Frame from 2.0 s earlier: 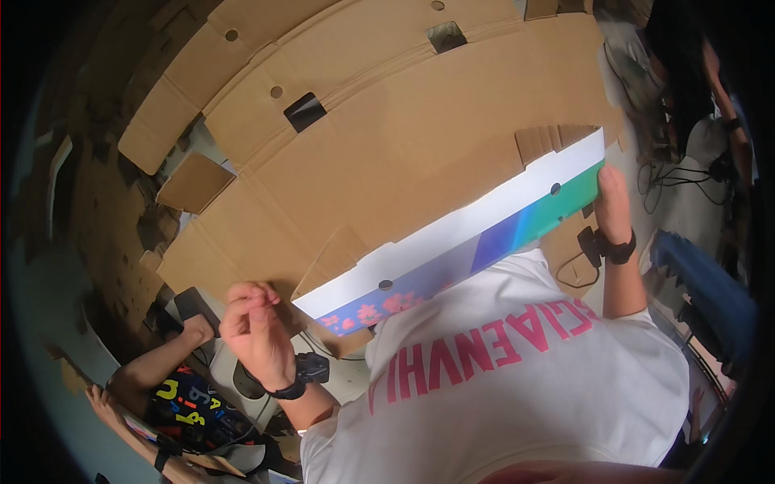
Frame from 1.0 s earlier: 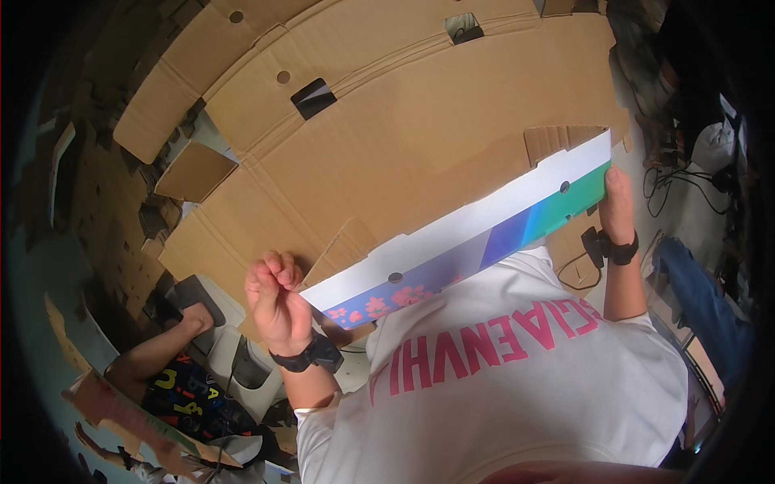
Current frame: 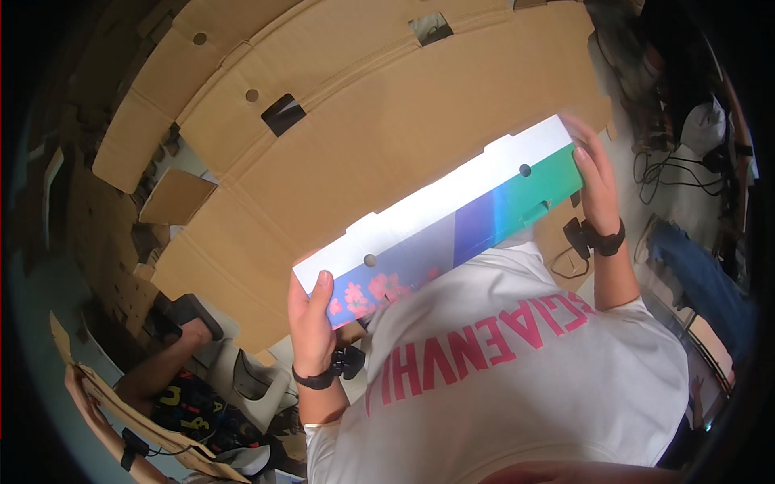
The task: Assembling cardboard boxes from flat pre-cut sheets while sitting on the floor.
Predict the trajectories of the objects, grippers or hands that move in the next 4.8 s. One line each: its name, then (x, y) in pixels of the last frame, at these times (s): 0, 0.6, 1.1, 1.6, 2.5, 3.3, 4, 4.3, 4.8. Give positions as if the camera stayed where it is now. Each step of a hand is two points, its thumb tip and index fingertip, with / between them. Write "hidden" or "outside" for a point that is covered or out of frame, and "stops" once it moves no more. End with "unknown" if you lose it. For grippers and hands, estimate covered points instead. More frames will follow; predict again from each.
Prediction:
printed die-cut cardboard box sheet: (387, 148) (389, 146) (394, 141) (401, 143) (399, 146) (406, 143) (391, 154) (385, 152) (380, 156)
left hand: (321, 272)/(321, 250) (329, 278)/(280, 250) (384, 291)/(390, 240) (413, 271)/(420, 244) (407, 305)/(409, 298) (413, 280)/(414, 259) (422, 305)/(449, 243) (425, 306)/(440, 242) (430, 309)/(437, 242)
right hand: (578, 148)/(558, 131) (579, 144)/(566, 113) (588, 164)/(579, 129) (587, 151)/(574, 127) (579, 144)/(567, 125) (587, 153)/(578, 129) (588, 144)/(576, 123) (581, 143)/(571, 125) (581, 143)/(574, 124)

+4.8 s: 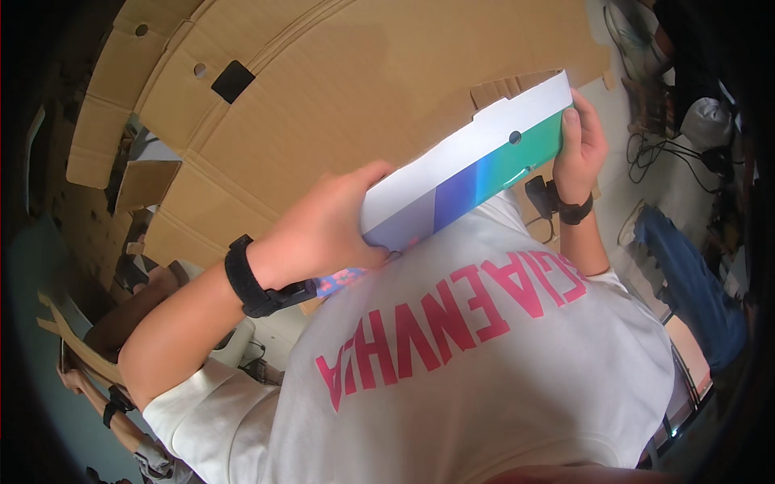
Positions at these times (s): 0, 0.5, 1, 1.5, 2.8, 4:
printed die-cut cardboard box sheet: (349, 103) (350, 100) (351, 104) (359, 97) (361, 101) (368, 101)
left hand: (388, 257)/(402, 191) (379, 258)/(401, 164) (380, 274)/(385, 266) (363, 248)/(364, 260) (377, 258)/(378, 263) (377, 257)/(377, 268)
right hand: (566, 110)/(562, 89) (566, 109)/(562, 87) (567, 111)/(567, 87) (533, 163)/(527, 139) (521, 167)/(463, 147) (542, 189)/(534, 184)

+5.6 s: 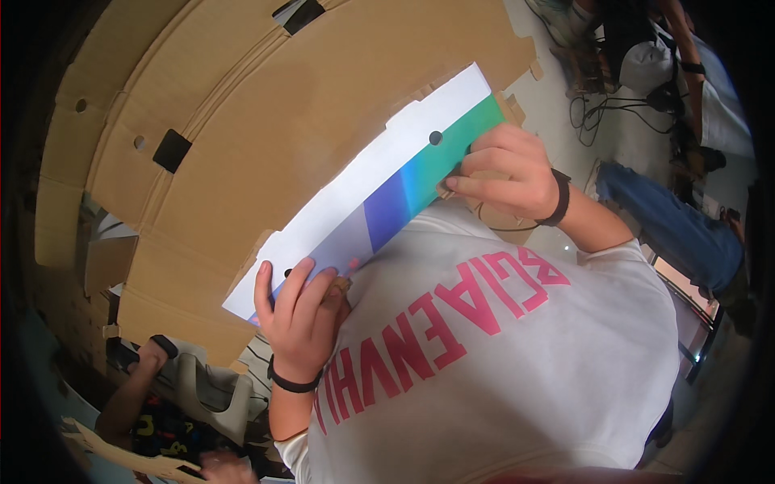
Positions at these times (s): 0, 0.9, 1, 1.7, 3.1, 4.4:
printed die-cut cardboard box sheet: (291, 143) (291, 141) (290, 142) (282, 154) (261, 78) (272, 71)
left hand: (332, 290)/(330, 299) (334, 291)/(335, 291) (335, 291)/(335, 291) (231, 364)/(196, 359) (80, 306)/(79, 303) (167, 307)/(148, 286)
right hand: (462, 188)/(462, 179) (462, 178)/(450, 178) (462, 178)/(451, 179) (562, 69)/(554, 50) (476, 228)/(434, 198) (484, 155)/(496, 105)

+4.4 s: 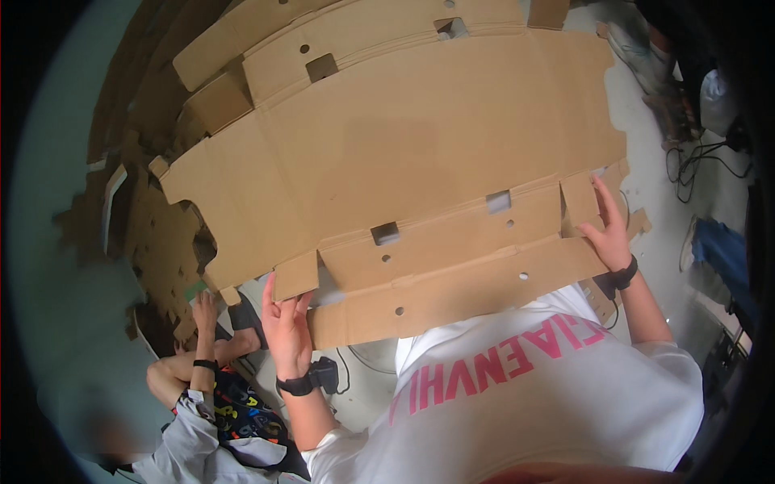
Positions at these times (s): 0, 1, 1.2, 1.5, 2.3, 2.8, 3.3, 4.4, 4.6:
left hand: (290, 294)/(277, 275) (246, 286)/(248, 275) (266, 291)/(251, 270) (306, 282)/(281, 260) (311, 262)/(290, 249) (306, 263)/(293, 254) (305, 261)/(287, 252) (315, 264)/(290, 218) (312, 263)/(291, 217)
right hand: (581, 225)/(593, 177) (590, 186)/(578, 175) (611, 180)/(597, 166) (603, 200)/(605, 172) (594, 204)/(596, 176) (592, 212)/(576, 125) (559, 203)/(581, 136) (564, 188)/(569, 145) (563, 189)/(568, 145)

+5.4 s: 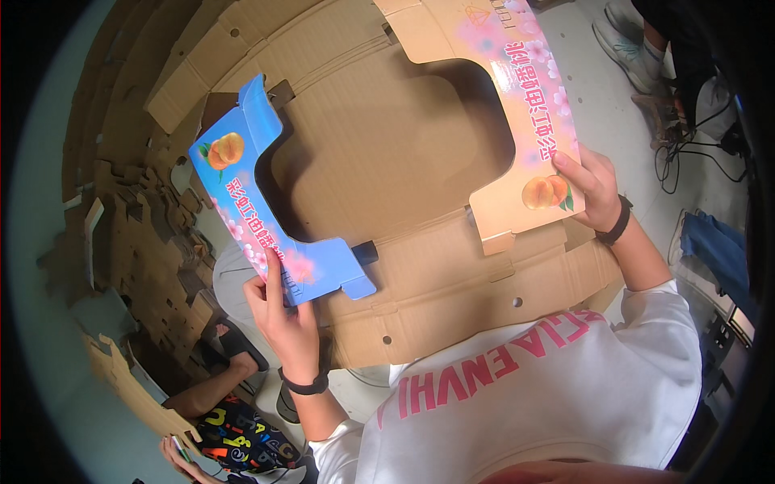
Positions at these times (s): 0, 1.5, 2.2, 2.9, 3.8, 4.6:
printed die-cut cardboard box sheet: (375, 160) (396, 98) outside outside outside outside
left hand: (299, 286)/(271, 249) (292, 268)/(302, 256) (363, 120)/(369, 114) (326, 161)/(332, 157) (335, 164)/(340, 161) (251, 155)/(243, 158)
right hand: (544, 195)/(552, 151) (561, 195)/(555, 157) (514, 3)/(501, 7) (525, 2)/(516, 2) outside (673, 127)/(671, 76)

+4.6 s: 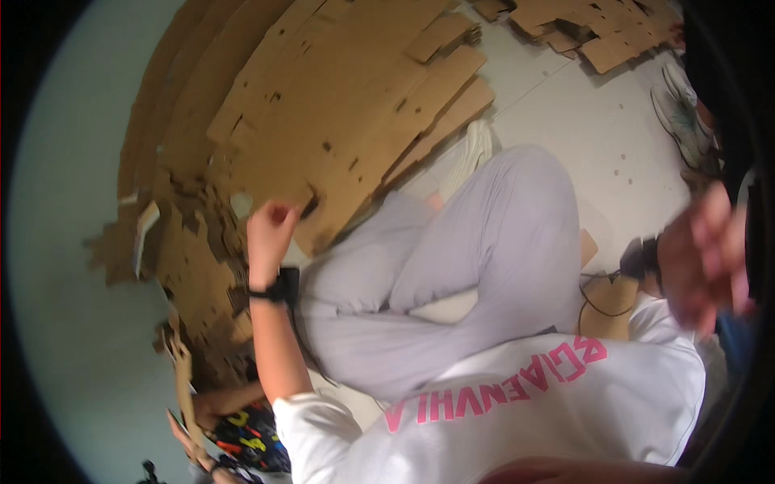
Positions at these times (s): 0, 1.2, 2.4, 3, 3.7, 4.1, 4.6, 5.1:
printed die-cut cardboard box sheet: (325, 91) (309, 119) (306, 132) (309, 131) (301, 122) stops
left hand: (299, 212)/(291, 210) (285, 221)/(255, 192) (305, 205)/(295, 192) (302, 203)/(285, 166) (305, 199)/(301, 164) (309, 202)/(308, 167) stops
right hand: (699, 315)/(720, 277) (417, 128)/(432, 115) (402, 130)/(402, 124) (427, 125)/(407, 90) (403, 112)/(393, 82) (420, 121)/(401, 88) stops

